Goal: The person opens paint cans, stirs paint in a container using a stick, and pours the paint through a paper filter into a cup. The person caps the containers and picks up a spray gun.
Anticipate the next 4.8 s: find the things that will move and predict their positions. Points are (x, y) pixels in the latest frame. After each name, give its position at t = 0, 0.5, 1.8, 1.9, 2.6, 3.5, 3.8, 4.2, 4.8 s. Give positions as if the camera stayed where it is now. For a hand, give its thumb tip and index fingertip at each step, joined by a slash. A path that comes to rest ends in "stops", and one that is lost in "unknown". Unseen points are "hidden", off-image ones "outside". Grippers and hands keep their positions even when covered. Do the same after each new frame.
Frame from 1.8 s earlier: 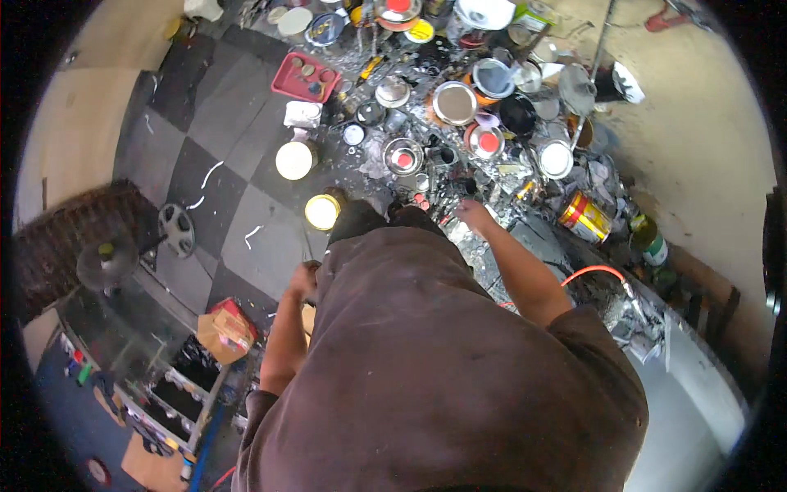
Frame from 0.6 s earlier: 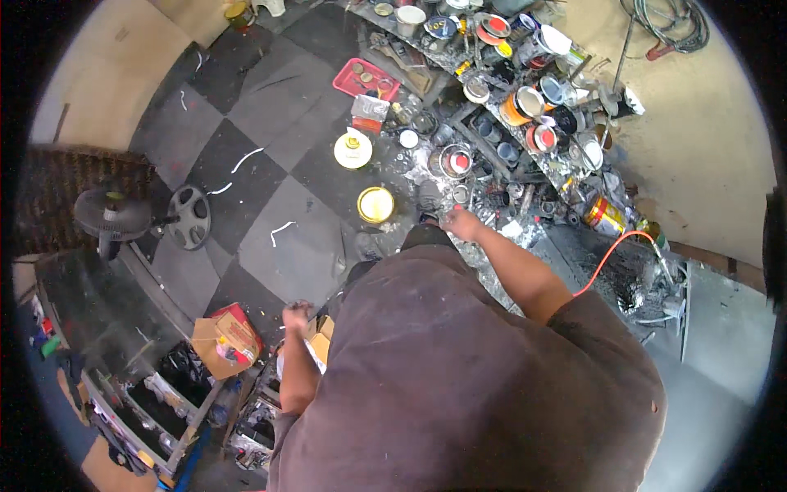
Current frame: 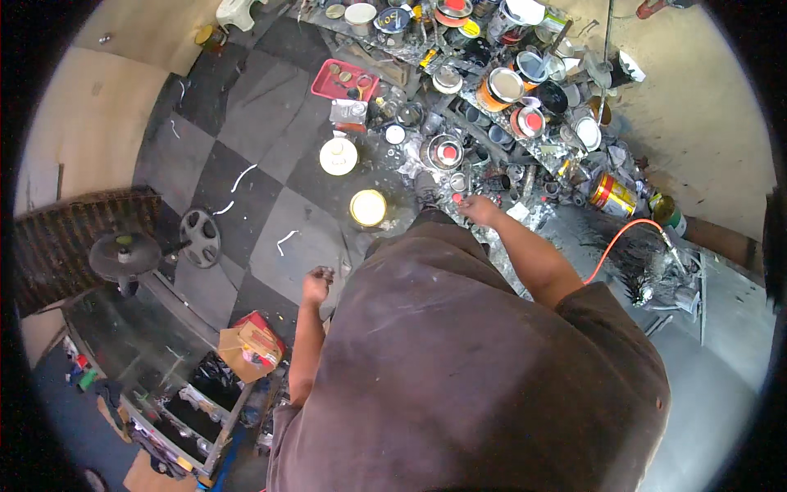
left hand: (333, 269)/(334, 273) (334, 270)/(333, 272) (343, 234)/(344, 237) (349, 229)/(349, 233) (347, 233)/(344, 230) (345, 240)/(341, 241) stops
right hand: (457, 212)/(465, 209) (450, 202)/(459, 205) (481, 223)/(486, 224) (484, 218)/(490, 218) (444, 202)/(451, 206) (437, 163)/(454, 134) (431, 167)/(443, 138) (432, 166)/(444, 141) (437, 163)/(435, 150)

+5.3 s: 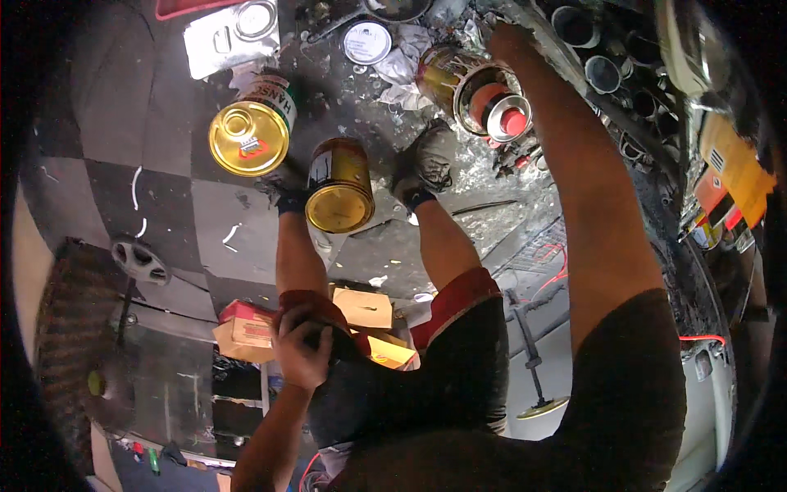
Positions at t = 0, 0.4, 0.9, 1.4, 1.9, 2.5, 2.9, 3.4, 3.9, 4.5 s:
small dark metal tool: hidden hidden hidden hidden hidden hidden (504, 22) (333, 298) (406, 293) (385, 331)
left hand: (325, 333)/(318, 326) (326, 336)/(319, 331) (322, 332)/(317, 327) (319, 332)/(313, 327) (319, 334)/(312, 329) (292, 342)/(283, 339) (318, 326)/(312, 320) (334, 311)/(332, 300) (417, 295)/(411, 283) (392, 334)/(388, 317)
right hand: (466, 40)/(491, 26) (496, 59)/(503, 37) (572, 104)/(572, 90) (645, 103)/(637, 89) (496, 36)/(500, 31) (473, 24)/(477, 25) (514, 27)/(516, 20) (351, 322)/(346, 303) (628, 223)/(621, 219) (666, 161)/(657, 167)

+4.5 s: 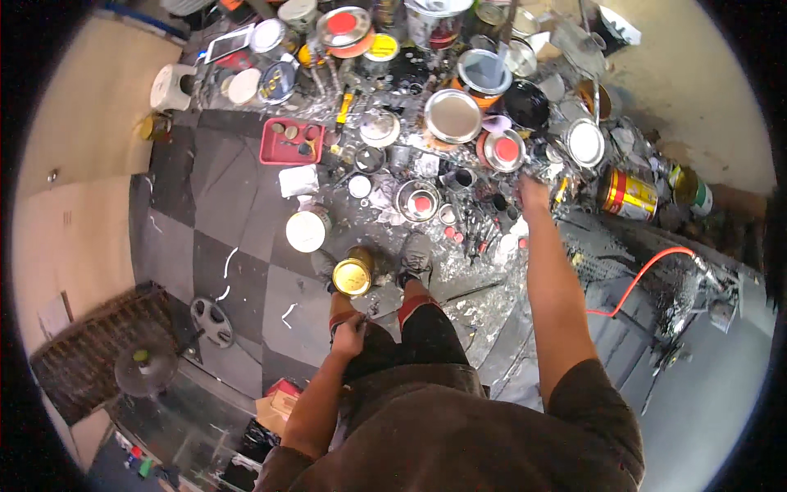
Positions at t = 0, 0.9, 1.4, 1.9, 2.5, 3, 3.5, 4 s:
flat metal spatula: hidden (404, 332) (350, 319) (357, 269) (347, 246) (302, 208) (303, 213) (304, 218)
small dark metal tool: (362, 325) (299, 318) (264, 304) (287, 225) (294, 213) (300, 204) (309, 200) (311, 200)
left hand: (365, 326)/(365, 317) (306, 328)/(303, 324) (276, 309)/(275, 307) (295, 225)/(289, 224) (294, 204)/(291, 201) (304, 209)/(301, 204) (307, 209)/(304, 202) (309, 207)/(308, 200)
right hand: (517, 176)/(517, 184) (395, 319)/(397, 317) (361, 324)/(364, 324) (357, 282)/(359, 284) (347, 255)/(349, 259) (304, 229)/(304, 229) (291, 230)/(295, 232) (306, 228)/(308, 233)

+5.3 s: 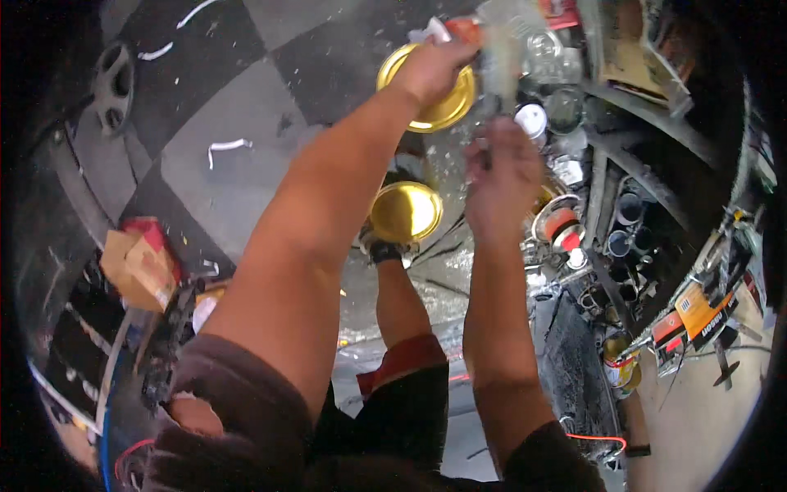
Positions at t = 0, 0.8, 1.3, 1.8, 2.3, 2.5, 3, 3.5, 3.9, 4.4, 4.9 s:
flat metal spatula: (498, 84) (485, 205) (447, 237) (439, 239) (366, 274) (376, 152) (387, 174) (397, 193) (442, 225) (431, 222) (453, 72)
small dark metal tool: hidden (484, 1) (416, 31) (372, 95) (378, 118) (373, 119) (375, 123) (368, 159) (358, 91) (441, 13) (418, 15)
left hand: (451, 65)/(474, 52) (474, 35)/(476, 20) (442, 49)/(442, 43) (392, 107)/(388, 106) (382, 128)/(389, 117) (382, 122)/(386, 116) (387, 127)/(394, 117) (371, 143)/(396, 140) (397, 106)/(400, 98) (454, 36)/(451, 34) (424, 24)/(423, 24)
right hand: (497, 117)/(481, 125) (485, 231)/(471, 238) (450, 263)/(436, 268) (439, 264)/(423, 267) (439, 267)/(418, 258) (386, 214)/(385, 220) (410, 215)/(406, 223) (416, 240)/(404, 246) (438, 263)/(429, 256) (428, 259)/(416, 254) (478, 141)/(471, 140)

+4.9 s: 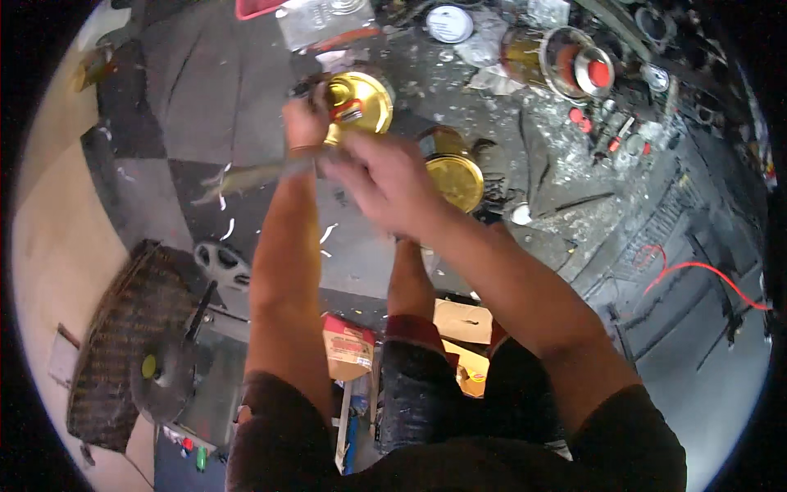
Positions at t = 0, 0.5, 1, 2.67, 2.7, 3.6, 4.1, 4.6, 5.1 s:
green and white can with gold lid: (359, 105) (359, 105) (359, 105) (359, 105) (359, 105) (359, 105) (372, 107) (377, 91) outside
flat metal spatula: (271, 172) (367, 101) (513, 170) hidden hidden hidden hidden hidden hidden
small dark metal tool: (307, 90) (324, 112) (362, 126) hidden hidden hidden hidden hidden hidden
left hand: (315, 89)/(319, 86) (337, 108)/(336, 95) (355, 123)/(371, 95) (464, 332)/(453, 317) (467, 332)/(456, 317) (452, 322)/(444, 313) (417, 316)/(410, 304) (411, 309)/(404, 299) (442, 323)/(433, 284)
right hand: (327, 165)/(338, 159) (397, 135)/(399, 152) (520, 188)/(516, 202) unknown

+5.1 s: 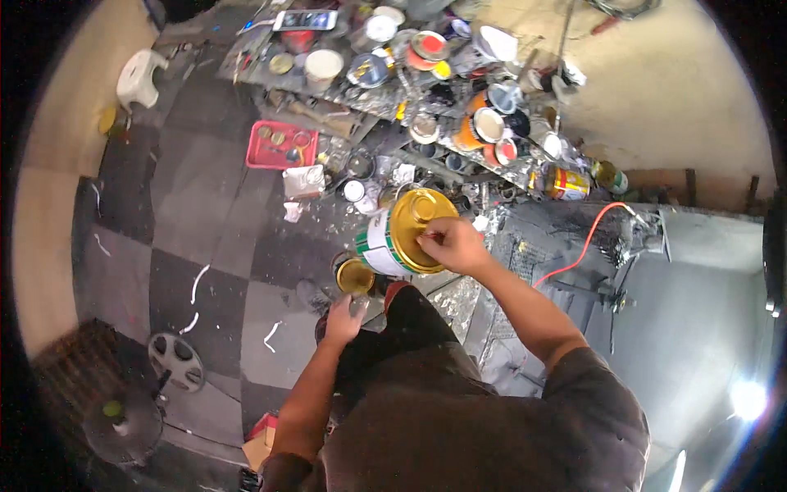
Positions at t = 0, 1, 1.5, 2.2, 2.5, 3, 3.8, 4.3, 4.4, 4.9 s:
green and white can with gold lid: (403, 234) (517, 184) (533, 207) (543, 225) stops
left hand: (364, 305)/(355, 295) (478, 181)/(475, 200) (499, 207)/(502, 224) (510, 225)/(516, 248) (517, 226)/(523, 253) (515, 225)/(525, 251) (513, 228)/(521, 251) (521, 226)/(524, 250) (517, 228)/(521, 251) (512, 229)/(517, 249)
right hand: (421, 241)/(431, 242) (531, 150)/(534, 155) (541, 165)/(544, 169) (547, 182)/(551, 184) (551, 184)/(555, 189) stops

